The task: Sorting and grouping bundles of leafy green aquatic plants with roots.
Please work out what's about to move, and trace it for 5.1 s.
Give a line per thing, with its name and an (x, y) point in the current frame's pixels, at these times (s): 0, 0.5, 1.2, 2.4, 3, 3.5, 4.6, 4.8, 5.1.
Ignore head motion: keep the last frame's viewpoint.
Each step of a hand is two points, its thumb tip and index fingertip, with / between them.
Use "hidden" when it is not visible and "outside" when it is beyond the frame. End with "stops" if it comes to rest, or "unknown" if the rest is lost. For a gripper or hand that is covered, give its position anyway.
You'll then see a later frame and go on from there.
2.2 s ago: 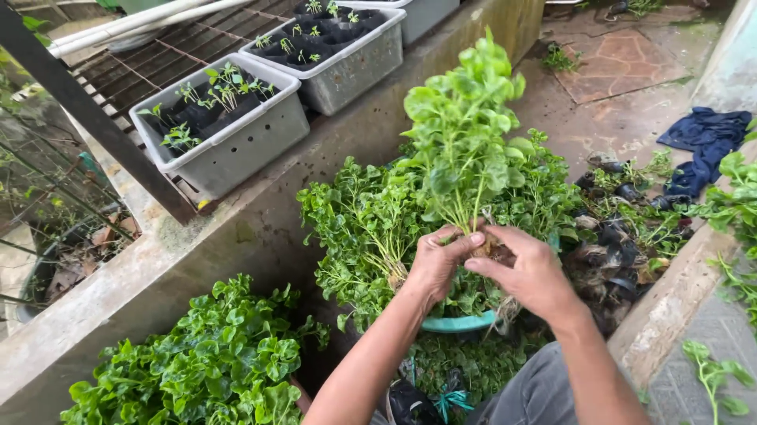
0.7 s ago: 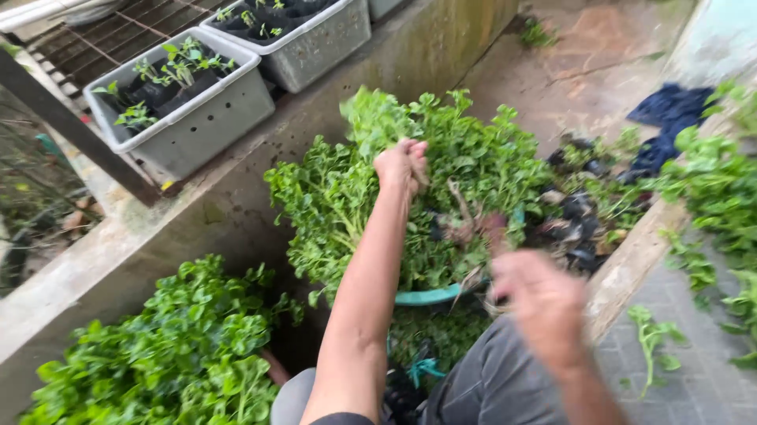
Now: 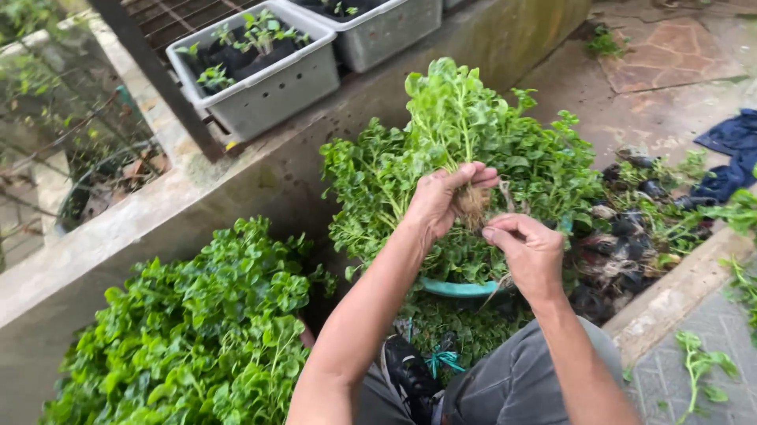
bunch of leafy greens with bare roots: (455, 132) (452, 152) (463, 120) (393, 183) (401, 180) (411, 165) (452, 119) (386, 125) (248, 127)
left hand: (471, 169)/(481, 168) (449, 197)/(466, 201) (389, 209)/(387, 225) (348, 204)/(366, 221) (401, 210)/(403, 219) (403, 176)/(414, 190) (438, 215)/(435, 203) (423, 206)/(425, 193) (340, 184)/(340, 177)
right hand: (491, 230)/(492, 223) (462, 239)/(462, 229) (475, 207)/(471, 179) (422, 229)/(420, 211) (419, 218)/(427, 224) (437, 198)/(432, 205) (498, 137)/(471, 136) (504, 125)/(470, 129) (493, 226)/(496, 215)

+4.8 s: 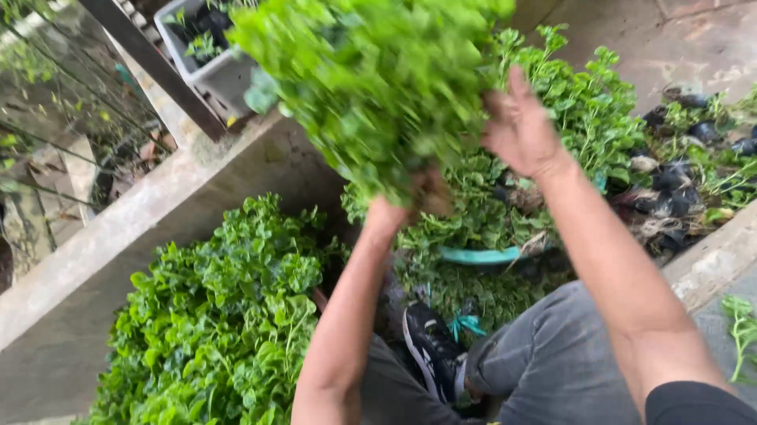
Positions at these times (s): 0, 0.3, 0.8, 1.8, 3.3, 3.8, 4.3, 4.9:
bunch of leafy greens with bare roots: (378, 89) (223, 106) (197, 108) (236, 110) (261, 104) (250, 117) (253, 143) (237, 119)
leafy green plant in black net cup: hidden (524, 127) (520, 129) (570, 42) (442, 133) (476, 20) (465, 109) (475, 112)
left hand: (426, 177)/(427, 162) (331, 161)/(330, 153) (311, 169)/(310, 160) (321, 175)/(321, 164) (333, 179)/(337, 173) (325, 185)/(329, 180) (316, 183)/(321, 177) (317, 179)/(324, 175)
right hand: (512, 78)/(473, 86) (507, 191)/(511, 179) (494, 200)/(500, 186) (555, 126)/(560, 116) (451, 190)/(455, 178) (487, 102)/(503, 93) (462, 212)/(459, 197) (473, 163)/(473, 142)

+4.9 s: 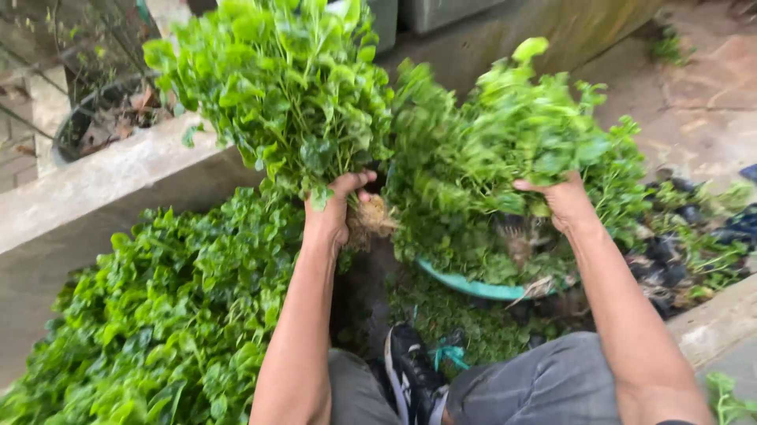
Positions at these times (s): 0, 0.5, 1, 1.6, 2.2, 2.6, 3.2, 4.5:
bunch of leafy greens with bare roots: (290, 100) (299, 112) (305, 92) (309, 96) (307, 100) (301, 112) (314, 110) (317, 104)
leafy green plant in black net cup: (520, 142) (512, 124) (514, 140) (514, 140) (499, 121) (511, 80) (524, 153) hidden
left hand: (361, 180)/(367, 177) (361, 189)/(367, 189) (369, 179)/(377, 178) (366, 188)/(371, 186) (369, 189)/(373, 188) (356, 191)/(362, 190) (373, 191)/(377, 191) (374, 187)/(378, 186)
right hand: (514, 192)/(516, 171) (531, 161)/(530, 153) (528, 199)/(547, 195) (533, 164)/(567, 149) (566, 127)/(573, 133) (572, 68)/(585, 71) (527, 191)/(555, 203) (545, 182)/(545, 188)

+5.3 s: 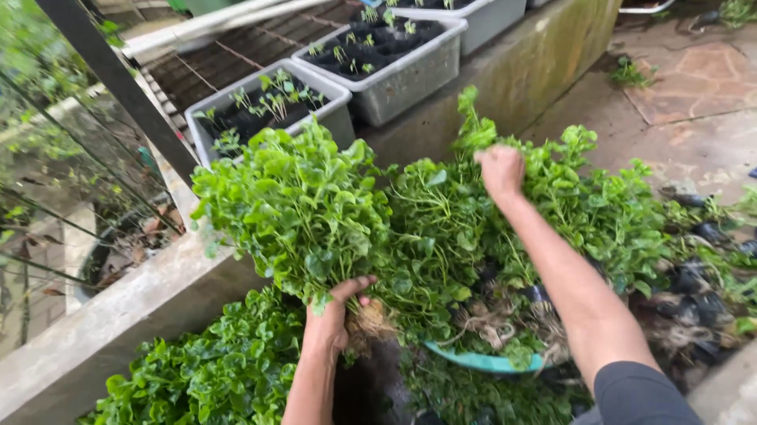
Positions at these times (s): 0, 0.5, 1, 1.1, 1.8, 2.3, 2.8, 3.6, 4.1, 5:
bunch of leafy greens with bare roots: (298, 218) (303, 218) (303, 217) (299, 220) (392, 218) (389, 248) (367, 254) stops
large-leaved green plant with long roots: hidden (503, 202) (507, 180) (508, 168) (542, 229) (513, 181) (528, 209) (444, 193) (471, 180) (445, 221)
left hand: (361, 282)/(368, 280) (369, 289)/(377, 286) (365, 283)/(370, 280) (363, 282)/(370, 279) (422, 266)/(425, 265) (423, 280)/(423, 278) (463, 287)/(429, 277) (487, 210)/(478, 206) (494, 215)/(490, 205) (462, 250)/(457, 245)
right hand: (475, 153)/(490, 159) (496, 255)/(495, 255) (482, 227)/(498, 232) (485, 219)/(500, 224) (523, 256)/(519, 268) (509, 275)/(509, 275) (514, 283)/(527, 279) (597, 333)/(633, 322) (544, 291)/(534, 270) (477, 346)/(479, 317)

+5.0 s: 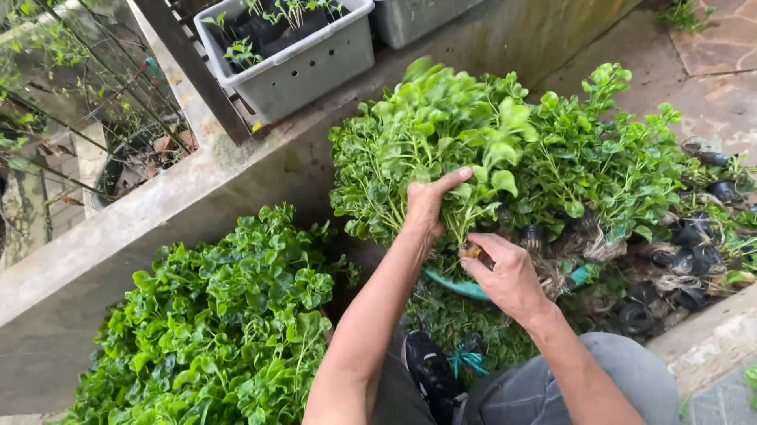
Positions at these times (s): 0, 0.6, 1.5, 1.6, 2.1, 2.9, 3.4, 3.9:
large-leaved green plant with long roots: (450, 144) (468, 141) (457, 146) (464, 144) (485, 144) (505, 149) (485, 135) (507, 133)
left hand: (463, 174)/(459, 171) (480, 175)/(469, 165) (487, 183)/(478, 172) (486, 183)/(476, 172) (503, 185)/(495, 174) (495, 182)/(497, 177) (484, 168)/(482, 159) (504, 180)/(498, 163)
right hand: (467, 262)/(471, 237) (495, 248)/(502, 226) (537, 234)/(525, 219) (575, 224)/(568, 210) (516, 237)/(524, 227) (519, 244)/(528, 224) (508, 264)/(511, 252) (504, 278)/(510, 231)

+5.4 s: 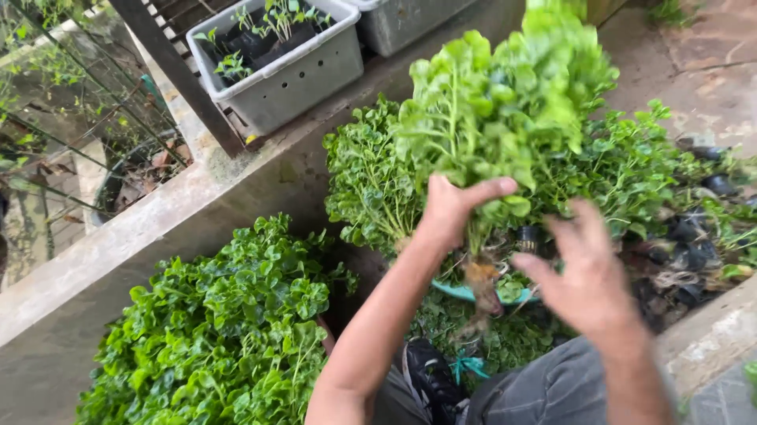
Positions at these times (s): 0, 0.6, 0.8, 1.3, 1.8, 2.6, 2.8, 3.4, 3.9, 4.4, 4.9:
large-leaved green plant with long roots: (497, 124) (523, 136) (494, 154) (443, 157) (425, 160) (426, 161) (449, 155) (471, 159) (472, 161) (449, 155) (438, 161)
left hand: (508, 185)/(501, 159) (453, 162)/(478, 146) (476, 175)/(425, 153) (448, 176)/(497, 170) (482, 183)/(483, 187) (471, 177)/(479, 178) (482, 182)/(498, 181) (476, 187)/(520, 187) (485, 193)/(524, 193) (514, 196)/(518, 194) (460, 171)/(485, 166)
right hand: (517, 271)/(546, 229) (517, 255)/(498, 239) (511, 245)/(493, 230) (493, 263)/(470, 251) (470, 272)/(495, 223) (578, 269)/(571, 247) (519, 247)/(528, 217) (529, 243)/(534, 226) (536, 252)/(543, 231) (509, 250)/(519, 236) (550, 262)/(549, 241)

